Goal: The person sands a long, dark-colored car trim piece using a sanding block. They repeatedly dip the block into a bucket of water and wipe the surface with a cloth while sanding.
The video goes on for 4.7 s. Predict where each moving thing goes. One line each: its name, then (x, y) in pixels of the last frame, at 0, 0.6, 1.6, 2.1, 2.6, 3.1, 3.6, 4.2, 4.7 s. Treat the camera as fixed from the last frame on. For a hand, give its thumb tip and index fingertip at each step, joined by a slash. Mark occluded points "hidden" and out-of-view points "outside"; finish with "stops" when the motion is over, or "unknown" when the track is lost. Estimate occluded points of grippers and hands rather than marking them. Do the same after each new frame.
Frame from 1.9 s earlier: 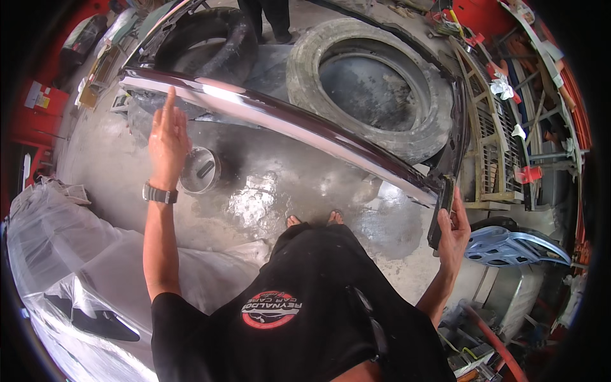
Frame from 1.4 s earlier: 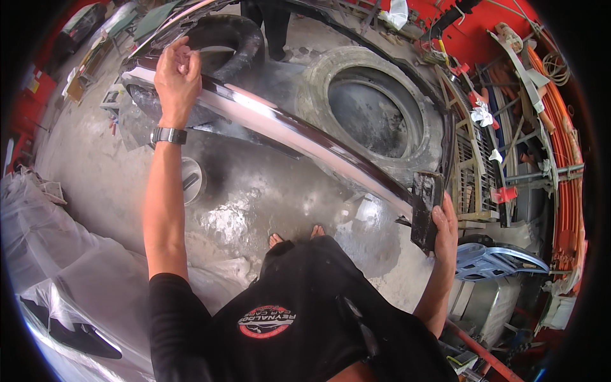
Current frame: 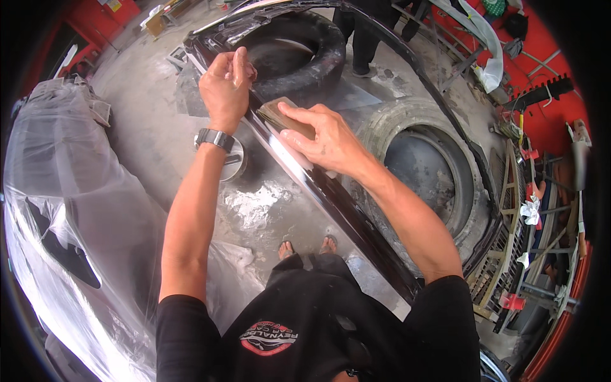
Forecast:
tan sanding block: (285, 118) (313, 153) (294, 155) (275, 121) (273, 125) (288, 142) (278, 121) (282, 134) (274, 133)
left hand: (242, 46)/(244, 57) (234, 38)/(234, 48) (230, 45)/(233, 54) (224, 45)/(228, 55) (223, 46)/(227, 56) (223, 47)/(226, 56) (219, 49)/(221, 58) (221, 48)/(224, 56) (218, 55)/(220, 61)
right hand: (293, 149)/(290, 117) (310, 173)/(299, 134) (291, 177)/(283, 137) (279, 144)/(275, 112) (277, 156)/(271, 122) (288, 161)/(280, 127) (280, 143)/(271, 114) (282, 156)/(277, 123) (277, 160)/(272, 127)

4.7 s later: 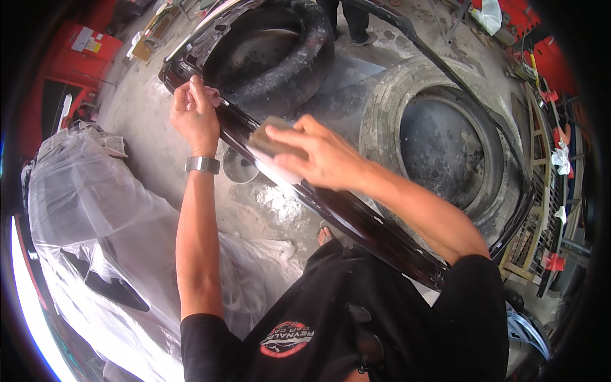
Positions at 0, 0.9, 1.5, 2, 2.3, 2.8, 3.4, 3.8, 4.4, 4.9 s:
tan sanding block: (278, 141) (266, 160) (278, 136) (292, 138) (303, 148) (318, 161) (302, 151) (291, 146) (291, 155) (321, 184)
left hand: (198, 76)/(204, 80) (181, 76)/(183, 78) (187, 76)/(193, 75) (196, 81)/(201, 82) (200, 116)/(200, 126) (206, 111)/(219, 120) (217, 96)/(214, 133) (216, 99)/(220, 126) (218, 110)/(223, 110) (222, 118)/(212, 118)
right hand: (287, 170)/(274, 135) (265, 183)/(261, 152) (274, 165)/(268, 135) (285, 157)/(283, 128) (306, 167)/(303, 135) (304, 191)/(314, 156) (278, 180)/(295, 146) (276, 176)/(285, 145) (284, 182)/(280, 151) (327, 206)/(313, 171)

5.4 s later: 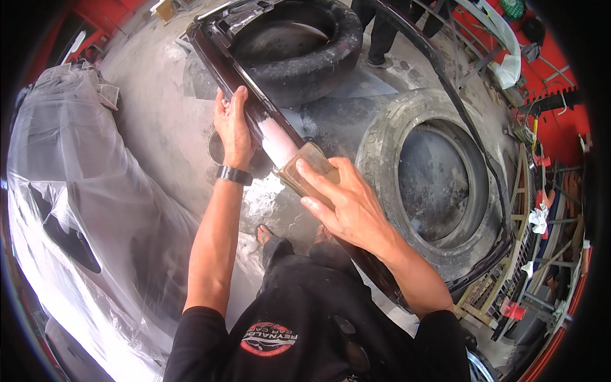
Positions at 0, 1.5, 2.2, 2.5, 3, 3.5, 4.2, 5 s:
tan sanding block: (309, 173) (294, 122) (288, 118) (287, 118) (302, 171) (288, 122) (278, 127) (293, 142)
left hand: (239, 90)/(228, 85) (258, 88)/(237, 89) (254, 89)/(235, 89) (255, 88)/(236, 88) (253, 90)/(232, 89) (250, 90)/(230, 90) (243, 93)/(226, 93) (229, 96)/(230, 92)
right hand: (304, 192)/(300, 154) (296, 146)/(293, 112) (290, 150)/(284, 115) (289, 146)/(286, 112) (297, 185)/(285, 149) (289, 153)/(284, 118) (283, 160)/(273, 123) (293, 173)/(287, 138)

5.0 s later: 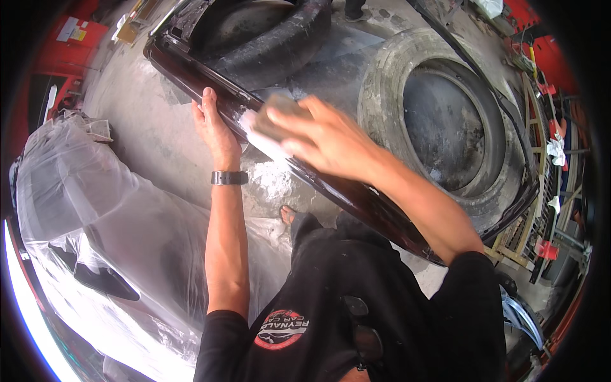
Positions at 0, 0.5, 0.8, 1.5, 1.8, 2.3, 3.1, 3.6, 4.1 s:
tan sanding block: (283, 121) (315, 164) (299, 153) (305, 148) (310, 163) (271, 135) (249, 120) (282, 151) (280, 151)
left hand: (204, 93)/(206, 88) (203, 94)/(209, 87) (202, 98)/(208, 91) (204, 97)/(203, 95) (204, 98)/(204, 95) (205, 97)/(212, 96) (202, 105)/(213, 97) (202, 104)/(212, 98) (208, 105)/(211, 97)
right hand: (292, 153)/(275, 118) (310, 189)/(293, 150) (304, 183)/(287, 143) (302, 183)/(301, 133) (305, 188)/(302, 142) (275, 170)/(272, 122) (260, 160)/(260, 113) (280, 176)/(274, 128) (280, 178)/(272, 128)

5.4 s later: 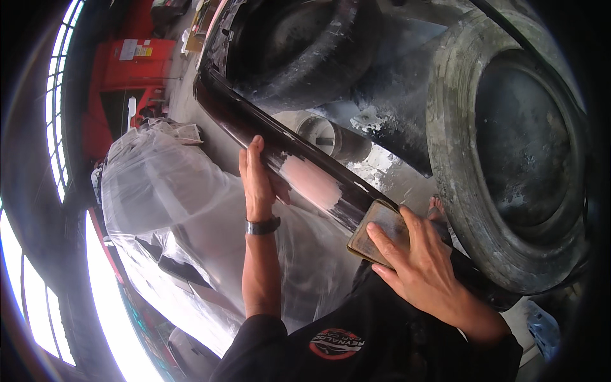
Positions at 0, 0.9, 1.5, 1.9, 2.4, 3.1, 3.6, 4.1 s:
tan sanding block: (381, 235) (329, 180) (330, 181) (318, 160) (324, 187) (324, 181) (318, 144) (335, 203)
left hand: (247, 141)/(263, 140) (257, 121)/(267, 112) (256, 121)/(268, 111) (255, 119)/(271, 112) (252, 124)/(275, 118) (248, 123)/(277, 117) (252, 122)/(277, 117) (250, 123)/(272, 115)
right hand: (378, 269)/(370, 223) (334, 205)/(318, 164) (333, 199)/(313, 160) (326, 185)/(311, 147) (327, 208)/(308, 168) (327, 201)/(311, 163) (329, 174)/(319, 136) (337, 223)/(320, 180)

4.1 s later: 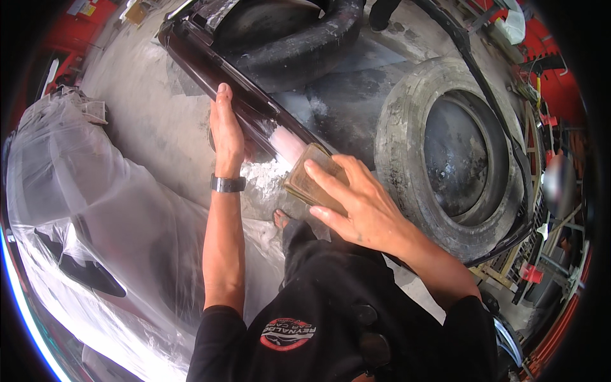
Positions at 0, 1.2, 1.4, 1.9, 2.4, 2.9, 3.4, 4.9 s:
tan sanding block: (317, 179) (281, 129) (299, 152) (285, 135) (307, 168) (336, 198) (298, 157) (270, 137)
left hand: (217, 88)/(229, 89) (226, 85)/(220, 77) (228, 84)/(220, 75) (223, 87)/(224, 83) (215, 87)/(231, 92) (218, 87)/(232, 90) (214, 88)/(228, 87) (207, 95)/(223, 89)
right hand: (313, 200)/(306, 153) (292, 169)/(277, 124) (297, 177)/(284, 134) (292, 170)/(284, 125) (313, 203)/(305, 156) (328, 217)/(323, 171) (306, 196)/(302, 147) (281, 173)/(277, 127)

